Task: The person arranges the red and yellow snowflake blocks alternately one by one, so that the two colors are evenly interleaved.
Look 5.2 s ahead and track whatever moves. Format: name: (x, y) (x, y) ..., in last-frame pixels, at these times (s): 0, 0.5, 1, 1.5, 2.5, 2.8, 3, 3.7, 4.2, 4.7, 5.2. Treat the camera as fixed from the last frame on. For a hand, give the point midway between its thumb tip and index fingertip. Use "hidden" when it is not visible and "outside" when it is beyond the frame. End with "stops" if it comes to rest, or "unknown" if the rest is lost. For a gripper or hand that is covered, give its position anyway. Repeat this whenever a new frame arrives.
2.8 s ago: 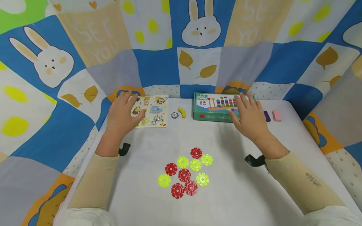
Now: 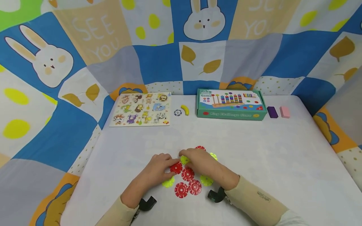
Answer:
red snowflake block: (176, 168) (175, 166) (165, 145) (148, 128) (134, 132) stops
yellow snowflake block: (184, 160) (186, 163) (187, 165) (186, 165) (184, 166) (182, 164) (180, 156) (163, 127) (150, 125) (147, 131) (146, 132)
left hand: (179, 169) (178, 168) (166, 147) (149, 130) (134, 132) stops
right hand: (182, 163) (185, 166) (185, 169) (185, 170) (183, 170) (181, 168) (179, 160) (161, 128) (150, 126) (147, 132) (150, 134)

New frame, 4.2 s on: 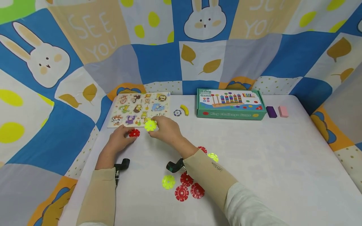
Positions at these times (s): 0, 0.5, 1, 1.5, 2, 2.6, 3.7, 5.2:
yellow snowflake block: (150, 126) (147, 132) stops
red snowflake block: (203, 150) (203, 150) (203, 150) (203, 150) (203, 150) hidden (200, 151) (188, 142)
left hand: (135, 134) (135, 134) (136, 133) (135, 133) (143, 132) stops
right hand: (151, 127) (147, 133) (149, 134) (149, 133) (150, 133) (158, 132) (201, 150) (189, 139)

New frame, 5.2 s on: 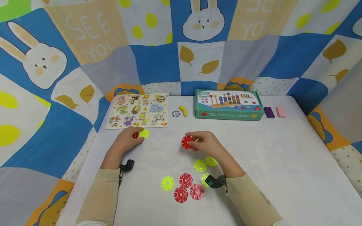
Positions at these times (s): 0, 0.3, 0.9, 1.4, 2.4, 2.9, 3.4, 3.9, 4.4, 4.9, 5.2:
red snowflake block: (187, 143) (173, 134) (158, 134) stops
yellow snowflake block: (167, 183) (167, 183) (167, 183) (167, 183) (167, 183) (167, 183) (167, 183) (166, 184) (161, 169) (164, 135) (169, 128)
left hand: (143, 135) (144, 135) (144, 134) (143, 134) (152, 133) (155, 133) stops
right hand: (188, 140) (174, 132) (158, 133) (158, 134) (160, 133) (162, 138) (165, 179) (167, 188) (158, 169) (164, 134) (169, 128)

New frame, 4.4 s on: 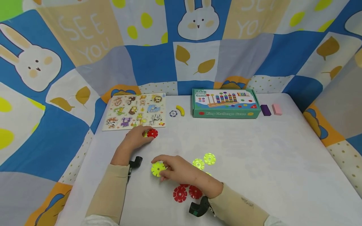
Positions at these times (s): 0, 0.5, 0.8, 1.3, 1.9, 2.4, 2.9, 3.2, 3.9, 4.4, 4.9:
yellow snowflake block: (158, 169) (162, 135) (167, 128) (164, 132) stops
red snowflake block: (184, 180) (184, 180) (184, 180) (184, 180) (184, 180) (184, 180) (184, 179) (182, 179) (184, 165) (180, 132) (175, 132)
left hand: (153, 134) (153, 134) (153, 134) (153, 133) (161, 133) stops
right hand: (155, 169) (161, 134) (166, 127) (168, 131) (168, 132) (177, 141) (185, 179) (184, 180) (185, 162) (180, 132) (175, 132)

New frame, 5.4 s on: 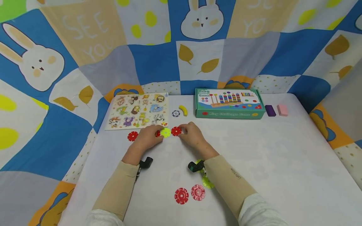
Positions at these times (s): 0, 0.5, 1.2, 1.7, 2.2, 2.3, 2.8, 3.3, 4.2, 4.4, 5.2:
yellow snowflake block: (199, 163) (199, 163) (199, 163) (201, 166) (200, 166) (200, 166) (205, 141) (192, 131) (187, 132) stops
left hand: (164, 133) (170, 131) (176, 134) (176, 134) (176, 134) (176, 134) (177, 133) (177, 134) (182, 132) (187, 132) (189, 133)
right hand: (180, 132) (181, 133) (187, 141) (201, 166) (201, 169) (201, 170) (204, 140) (194, 130) (193, 133) (193, 134) (182, 183)

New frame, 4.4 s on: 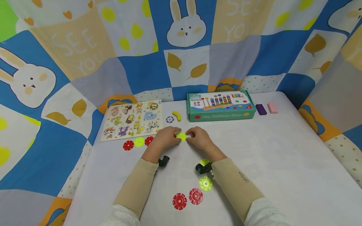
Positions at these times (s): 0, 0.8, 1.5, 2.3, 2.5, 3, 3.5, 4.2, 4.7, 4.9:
red snowflake block: (179, 202) (179, 202) (177, 196) (188, 131) (192, 132) (192, 134) stops
left hand: (181, 136) (182, 137) (182, 137) (182, 137) (182, 137) (183, 137) (187, 135) (194, 135) stops
right hand: (187, 137) (178, 187) (171, 198) (187, 131) (192, 132) (195, 135) (196, 136) (202, 138) (204, 167) (205, 166)

